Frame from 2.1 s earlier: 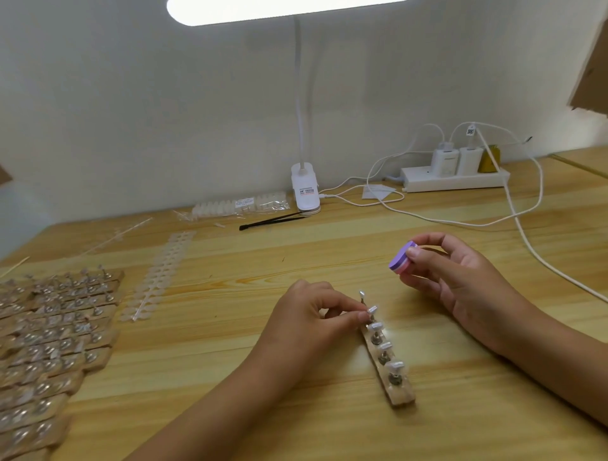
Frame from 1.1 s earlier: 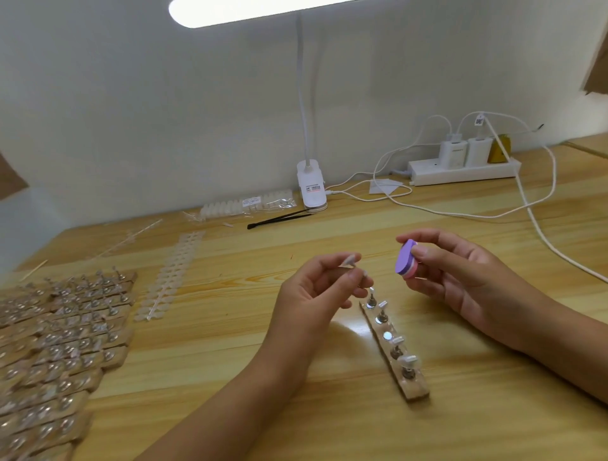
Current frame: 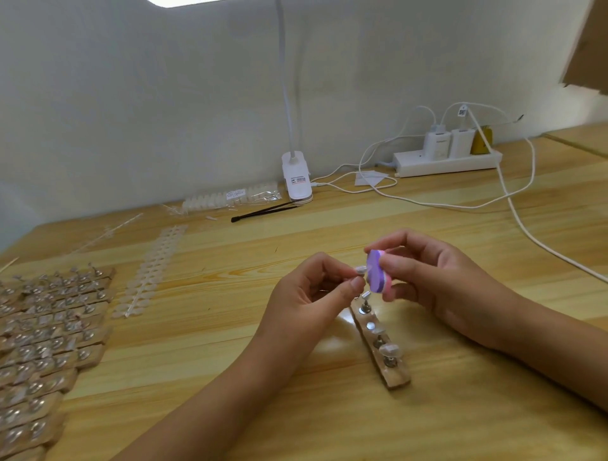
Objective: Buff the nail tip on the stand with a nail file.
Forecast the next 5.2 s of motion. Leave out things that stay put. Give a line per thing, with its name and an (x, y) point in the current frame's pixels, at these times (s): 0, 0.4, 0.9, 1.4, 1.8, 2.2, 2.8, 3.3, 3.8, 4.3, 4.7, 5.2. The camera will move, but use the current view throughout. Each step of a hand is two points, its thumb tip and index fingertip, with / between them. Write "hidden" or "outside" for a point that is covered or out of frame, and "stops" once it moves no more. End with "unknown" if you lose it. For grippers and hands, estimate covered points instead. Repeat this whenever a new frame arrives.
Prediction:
purple and pink nail buffer: (377, 272) (381, 260) (381, 277) (379, 269) (381, 274) (379, 265) (379, 274) (381, 278) (380, 271) (379, 279) (380, 280) (394, 259)
metal stand with clear nail tip: (360, 275) (369, 282) (364, 278) (368, 280) (365, 279) (381, 293) (360, 275) (359, 275) (367, 281) (366, 282) (365, 281) (368, 276)
left hand: (363, 285)/(361, 287) (367, 288)/(368, 286) (360, 285)/(364, 282) (363, 288)/(365, 288) (362, 287)/(363, 288) (374, 296)/(379, 297) (360, 284)/(359, 279) (363, 283)/(363, 281) (364, 289)/(365, 288) (366, 288)/(366, 287) (364, 286)/(363, 285) (363, 285)/(370, 269)
right hand: (376, 261)/(365, 251) (384, 253)/(372, 242) (382, 264)/(362, 256) (380, 260)/(363, 247) (382, 259)/(362, 247) (389, 257)/(367, 241) (383, 262)/(364, 250) (384, 272)/(371, 257) (386, 263)/(369, 248) (381, 269)/(364, 260) (383, 270)/(366, 261) (396, 252)/(390, 244)

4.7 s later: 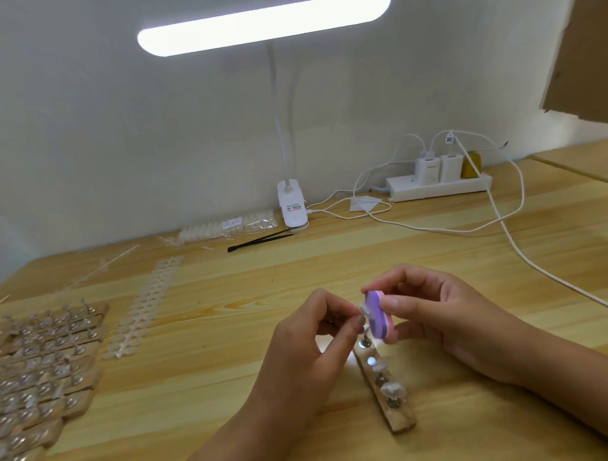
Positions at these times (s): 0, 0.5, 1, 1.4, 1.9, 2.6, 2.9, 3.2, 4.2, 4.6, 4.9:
purple and pink nail buffer: (378, 315) (391, 292) (390, 291) (386, 315) (395, 298) (382, 306) (387, 290) (377, 292) (378, 296) (376, 308) (377, 300)
metal stand with clear nail tip: (363, 315) (366, 310) (362, 311) (366, 316) (364, 312) (363, 311) (350, 300) (360, 306) (361, 310) stops
left hand: (362, 320)/(361, 319) (360, 320)/(367, 303) (363, 319)/(364, 312) (362, 322)/(366, 315) (363, 319)/(366, 316) (362, 319)/(365, 316) (352, 308)/(354, 301) (359, 314)/(358, 317) stops
right hand: (380, 305)/(362, 294) (393, 285)/(386, 276) (384, 282)/(382, 273) (376, 303)/(369, 296) (381, 286)/(375, 281) (373, 294)/(363, 289) (394, 275)/(377, 266) (381, 282)/(372, 274) (382, 291)/(376, 281) (382, 296)/(382, 289) (383, 297)/(385, 288)

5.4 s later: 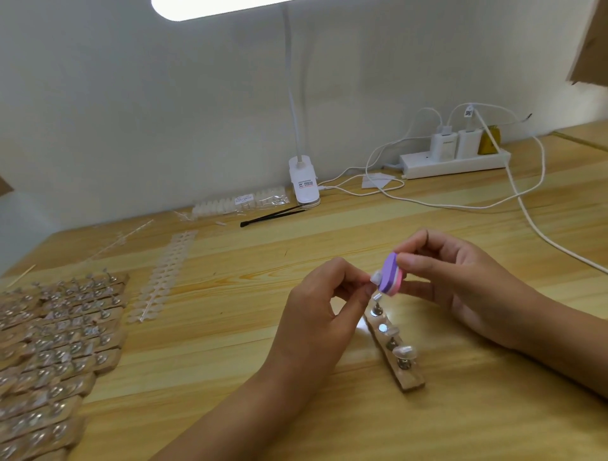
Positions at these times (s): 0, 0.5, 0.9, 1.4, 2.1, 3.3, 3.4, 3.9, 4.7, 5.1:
purple and pink nail buffer: (390, 274) (385, 289) (389, 269) (385, 276) (391, 273) (400, 288) (401, 285) (401, 289) (398, 267) (398, 290)
left hand: (373, 286)/(372, 289) (371, 286)/(370, 287) (371, 285)/(368, 287) (374, 286)/(372, 286) (377, 290)/(376, 292) (374, 289)/(375, 292) (377, 291)/(376, 293) (372, 288)/(374, 289) (378, 293)/(379, 292) (378, 291)/(384, 284)
right hand: (395, 268)/(397, 260) (393, 277)/(395, 270) (393, 266)/(402, 261) (398, 270)/(391, 259) (393, 264)/(392, 256) (402, 270)/(395, 266) (403, 270)/(394, 266) (398, 272)/(390, 266) (402, 254)/(385, 247) (401, 269)/(385, 264)

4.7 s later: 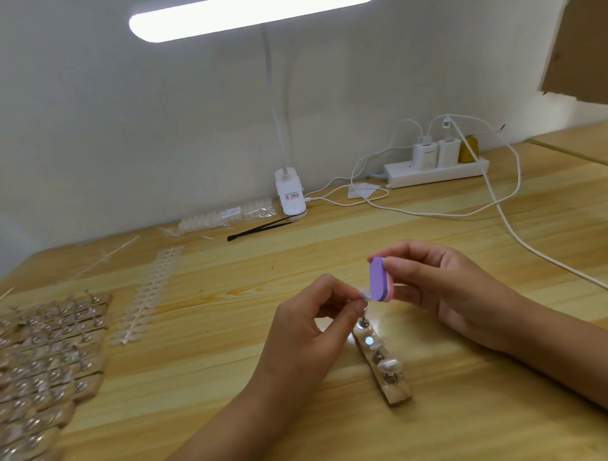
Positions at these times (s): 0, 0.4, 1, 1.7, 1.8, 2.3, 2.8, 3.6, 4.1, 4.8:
purple and pink nail buffer: (380, 279) (380, 303) (378, 289) (377, 288) (374, 307) (383, 274) (380, 284) (377, 294) (388, 291) (405, 287)
metal stand with clear nail tip: (364, 298) (363, 299) (361, 298) (358, 295) (360, 296) (345, 283) (359, 291) (360, 294) stops
left hand: (363, 306)/(363, 306) (362, 304)/(368, 297) (359, 303)/(365, 296) (357, 299)/(360, 294) (357, 301)/(363, 295) (348, 292)/(351, 284) (362, 299)/(360, 297) (360, 302)/(360, 301) (361, 304)/(364, 294) (363, 299)/(365, 293)
right hand: (384, 267)/(367, 260) (383, 283)/(367, 278) (386, 282)/(376, 274) (387, 282)/(380, 275) (378, 293)/(375, 286) (392, 262)/(372, 254) (389, 270)/(368, 262) (377, 286)/(370, 278) (378, 273)/(399, 302) (354, 291)/(385, 308)

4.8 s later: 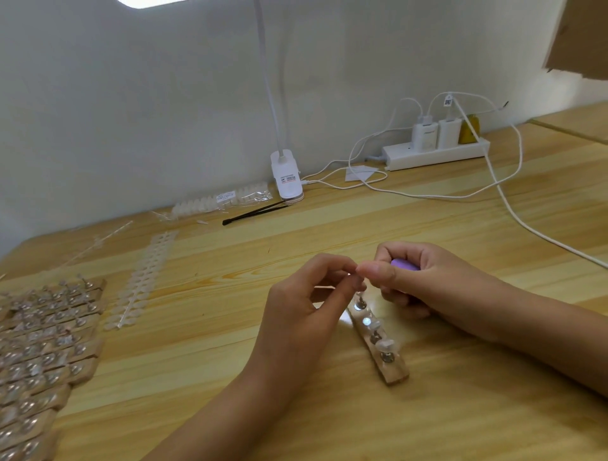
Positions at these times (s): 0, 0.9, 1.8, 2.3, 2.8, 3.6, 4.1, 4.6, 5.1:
purple and pink nail buffer: (404, 266) (371, 263) (373, 279) (377, 280) (379, 276) (389, 240) (389, 243) (383, 252) (381, 250)
metal stand with clear nail tip: (358, 276) (353, 271) (357, 277) (356, 278) (360, 280) (337, 281) (366, 311) stops
metal stand with clear nail tip: (375, 333) (375, 333) (375, 333) (375, 333) (375, 333) (375, 333) (375, 333) (379, 330) (356, 266)
left hand: (360, 279)/(363, 273) (352, 279)/(352, 273) (359, 278)/(358, 275) (357, 282)/(358, 279) (357, 284)/(358, 280) (348, 284)/(343, 284) (357, 313)/(355, 311) (378, 326)/(385, 317) (354, 279)/(358, 271)
right hand: (351, 271)/(383, 288) (373, 268)/(362, 239) (373, 275)/(365, 263) (378, 275)/(364, 265) (378, 272)/(363, 261) (398, 235)/(385, 228) (396, 237)/(383, 230) (388, 249)/(376, 239) (390, 244)/(372, 229)

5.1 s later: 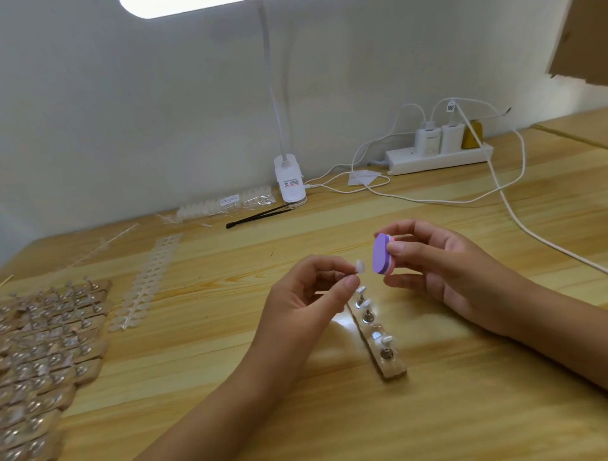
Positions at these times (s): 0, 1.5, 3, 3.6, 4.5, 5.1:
purple and pink nail buffer: (383, 255) (373, 278) (383, 295) (384, 292) stops
metal stand with clear nail tip: (358, 271) (357, 278) (357, 278) (363, 283) stops
left hand: (356, 284)/(360, 275) (355, 286)/(354, 285) (356, 286)/(352, 284) (363, 291)/(360, 288) stops
right hand: (392, 250)/(374, 234) (374, 274)/(371, 263) (379, 281)/(367, 273) (379, 278)/(372, 268) stops

